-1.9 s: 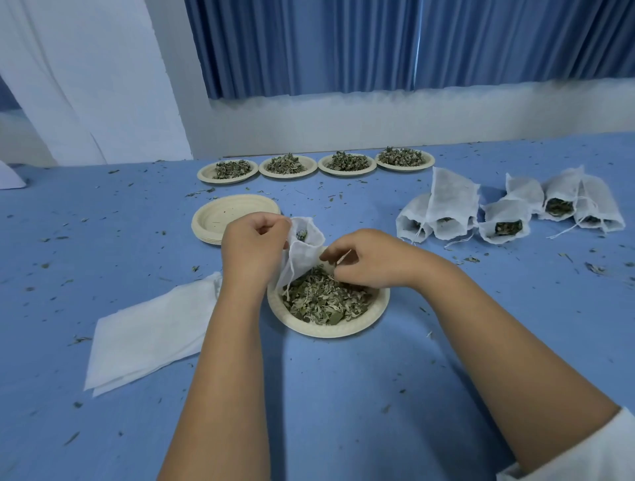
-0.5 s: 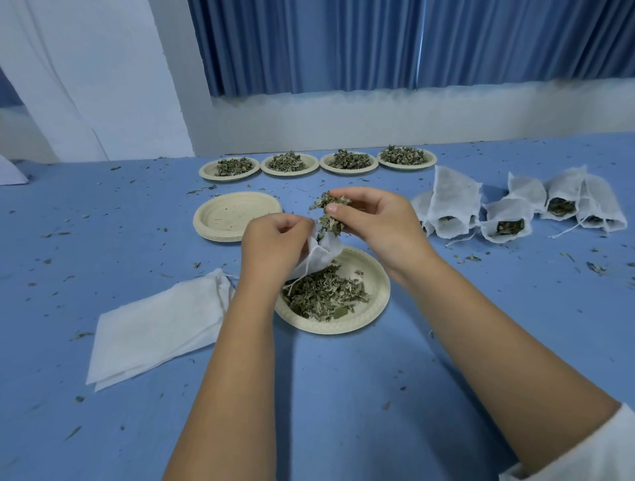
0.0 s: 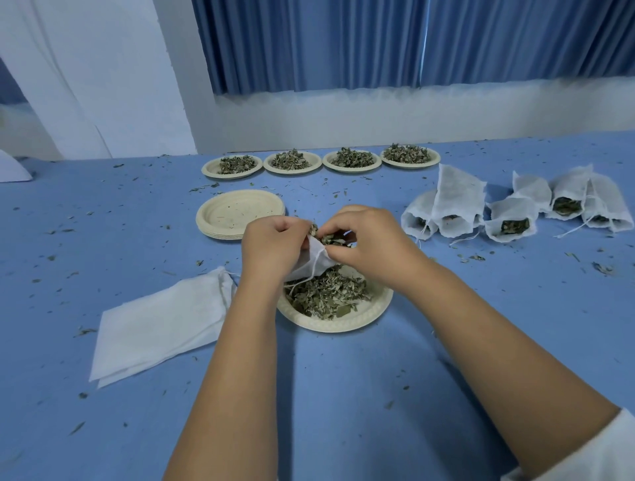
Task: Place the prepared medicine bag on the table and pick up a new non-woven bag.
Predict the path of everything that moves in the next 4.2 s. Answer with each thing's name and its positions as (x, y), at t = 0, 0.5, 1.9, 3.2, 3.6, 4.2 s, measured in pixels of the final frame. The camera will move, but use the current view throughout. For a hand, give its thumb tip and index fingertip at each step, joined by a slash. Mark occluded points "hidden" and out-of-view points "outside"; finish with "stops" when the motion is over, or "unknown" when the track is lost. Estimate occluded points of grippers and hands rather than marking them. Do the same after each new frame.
white non-woven drawstring bag: (312, 260) (316, 263) (328, 259) (325, 255) (320, 255) (325, 260)
left hand: (305, 224)/(315, 231) (312, 228)/(321, 233) (323, 224)/(333, 226) (315, 215)/(326, 218) (312, 213)/(321, 216) (324, 217)/(332, 222)
right hand: (329, 247)/(315, 236) (328, 255)/(315, 238) (334, 241)/(339, 239) (336, 239)/(338, 234) (330, 228)/(333, 225) (332, 239)/(327, 244)

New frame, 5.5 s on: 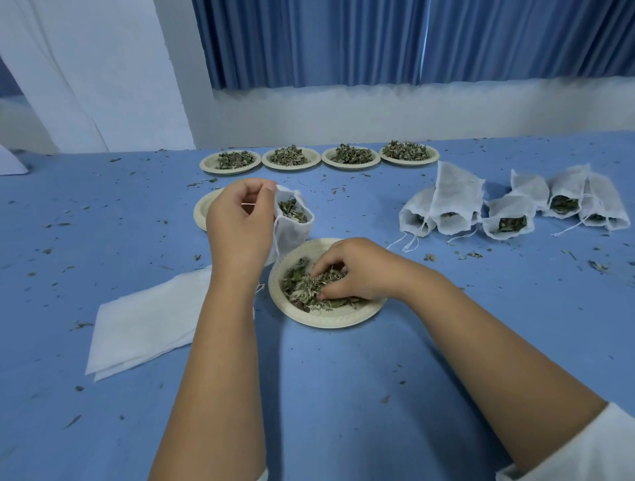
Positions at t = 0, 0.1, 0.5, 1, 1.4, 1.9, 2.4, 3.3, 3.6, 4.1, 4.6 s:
white non-woven drawstring bag: (289, 226) (288, 226) (280, 223) (306, 253) (308, 252) (311, 258) (309, 253) (308, 254) (311, 255) (311, 253) (306, 247)
bunch of dried herb leaves: (317, 286) (317, 285) (325, 266) (339, 224) (334, 240) (322, 286) stops
left hand: (265, 183)/(274, 183) (264, 185)/(274, 186) (256, 185)/(264, 189) (311, 210)/(308, 217) (309, 209)/(308, 221) (317, 225)/(318, 236) (308, 218)/(308, 228) (312, 217)/(314, 228) (317, 215)/(319, 227) (312, 215)/(317, 226) (296, 213)/(297, 225)
right hand: (314, 296)/(306, 275) (319, 288)/(308, 274) (319, 246)/(318, 234) (325, 213)/(338, 201) (316, 241)/(319, 234) (322, 242)/(322, 239) (324, 249)/(323, 241) (320, 241)/(310, 239) (320, 241)/(319, 241) (312, 241)/(307, 271) (324, 294)/(327, 271)

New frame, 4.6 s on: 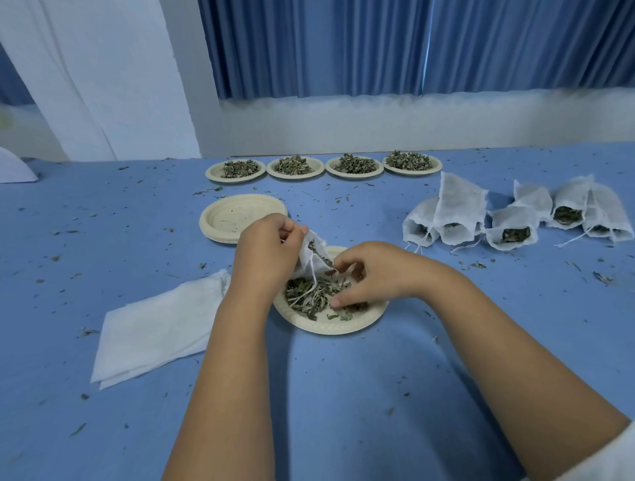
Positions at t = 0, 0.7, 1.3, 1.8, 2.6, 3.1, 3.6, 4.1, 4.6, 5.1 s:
white non-woven drawstring bag: (311, 257) (302, 254) (314, 263) (316, 267) (318, 267) (316, 263) (310, 258) (305, 252) (302, 251) (296, 249)
bunch of dried herb leaves: (320, 296) (325, 291) (341, 235) (337, 252) (323, 293) (323, 293) (323, 293) (323, 293) (323, 293) (310, 292)
left hand: (301, 223)/(302, 235) (292, 219)/(293, 231) (308, 223)/(311, 239) (319, 229)/(321, 242) (325, 233)/(326, 244) (318, 229)/(321, 239) (305, 222)/(307, 233) (290, 218)/(292, 235) (287, 215)/(290, 234) (281, 214)/(284, 235)
right hand: (328, 303)/(331, 281) (318, 284)/(322, 283) (329, 221)/(339, 207) (323, 251)/(325, 243) (331, 253)/(332, 250) (336, 241)/(323, 252) (337, 242)/(336, 238) (333, 266)/(339, 269) (326, 315)/(318, 274) (294, 309)/(288, 283)

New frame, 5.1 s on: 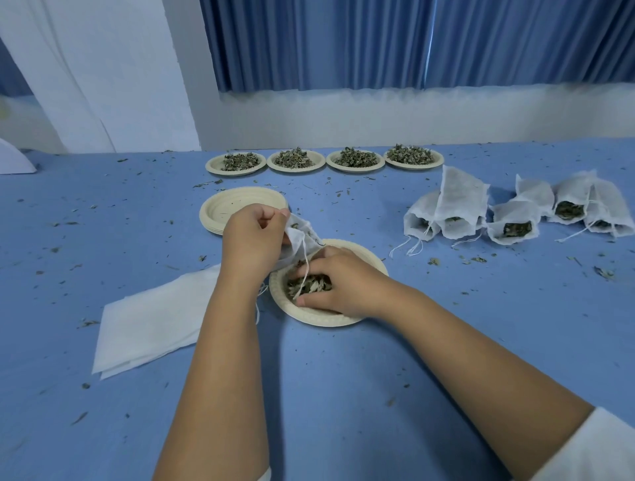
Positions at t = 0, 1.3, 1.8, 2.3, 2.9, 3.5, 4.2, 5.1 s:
white non-woven drawstring bag: (297, 242) (273, 240) (268, 238) (288, 242) (295, 241) (295, 237) (297, 233) (299, 246)
bunch of dried herb leaves: (311, 285) (347, 249) (335, 263) (316, 281) stops
left hand: (282, 206)/(284, 227) (246, 208)/(258, 229) (239, 206)/(250, 226) (266, 209)/(272, 234) (282, 212)/(284, 227) (279, 207)/(283, 222) (270, 212)/(279, 230) (288, 212)/(290, 226)
right hand: (294, 301)/(288, 275) (334, 238)/(333, 233) (333, 259)/(324, 249) (290, 266)/(292, 270) (304, 231)/(301, 238) (307, 230)/(312, 255) (292, 276)/(294, 282) (303, 285)/(296, 273)

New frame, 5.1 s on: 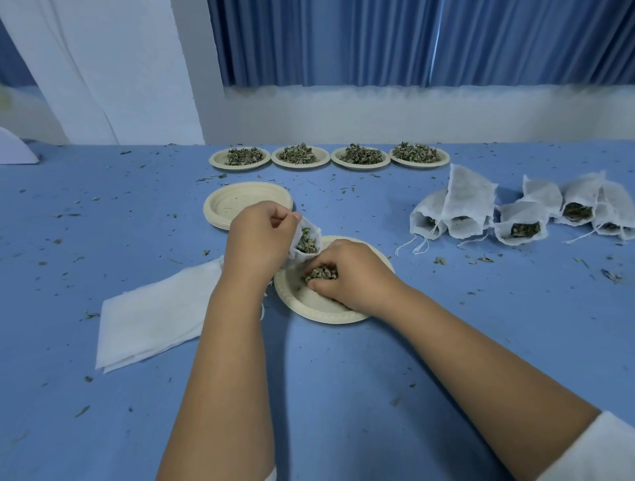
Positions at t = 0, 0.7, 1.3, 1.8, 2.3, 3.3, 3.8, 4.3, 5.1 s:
white non-woven drawstring bag: (305, 242) (307, 247) (314, 254) (317, 251) (314, 249) (324, 253) (325, 249) (302, 224) (309, 232)
bunch of dried herb leaves: (320, 274) (342, 222) (337, 249) (329, 240) (322, 244) (343, 290) (343, 290) (340, 286) (335, 280)
left hand: (294, 208)/(295, 222) (310, 215)/(315, 222) (318, 227)/(327, 236) (315, 218)/(320, 233) (311, 217)/(317, 227) (324, 223)/(330, 229) (324, 217)/(331, 224) (280, 194)/(287, 201) (294, 202)/(299, 210)
right hand: (308, 282)/(300, 269) (325, 221)/(342, 210) (324, 254)/(322, 247) (325, 241)/(334, 218) (322, 238)/(315, 232) (315, 239)/(329, 244) (313, 246)/(320, 245) (308, 267)/(304, 265) (312, 279)/(316, 288)

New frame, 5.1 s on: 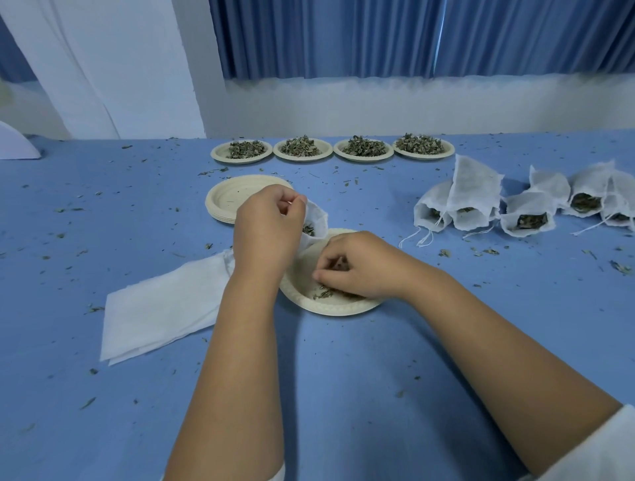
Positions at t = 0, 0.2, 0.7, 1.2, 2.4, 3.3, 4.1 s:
white non-woven drawstring bag: (312, 224) (312, 225) (312, 225) (313, 226) (320, 238) (322, 236) (316, 231)
bunch of dried herb leaves: (338, 273) (339, 283) (337, 288) (329, 289) (336, 206) (328, 232) hidden
left hand: (297, 193)/(302, 202) (298, 195)/(302, 203) (300, 195)/(305, 204) (301, 196)/(306, 204) (316, 201)/(324, 205) (317, 202)/(322, 208) (307, 201)/(315, 209)
right hand: (315, 272)/(319, 280) (345, 254)/(325, 253) (356, 255)/(324, 266) (330, 305)/(307, 272) (329, 211)/(329, 200) (335, 241)/(322, 224) (334, 228)/(322, 220)

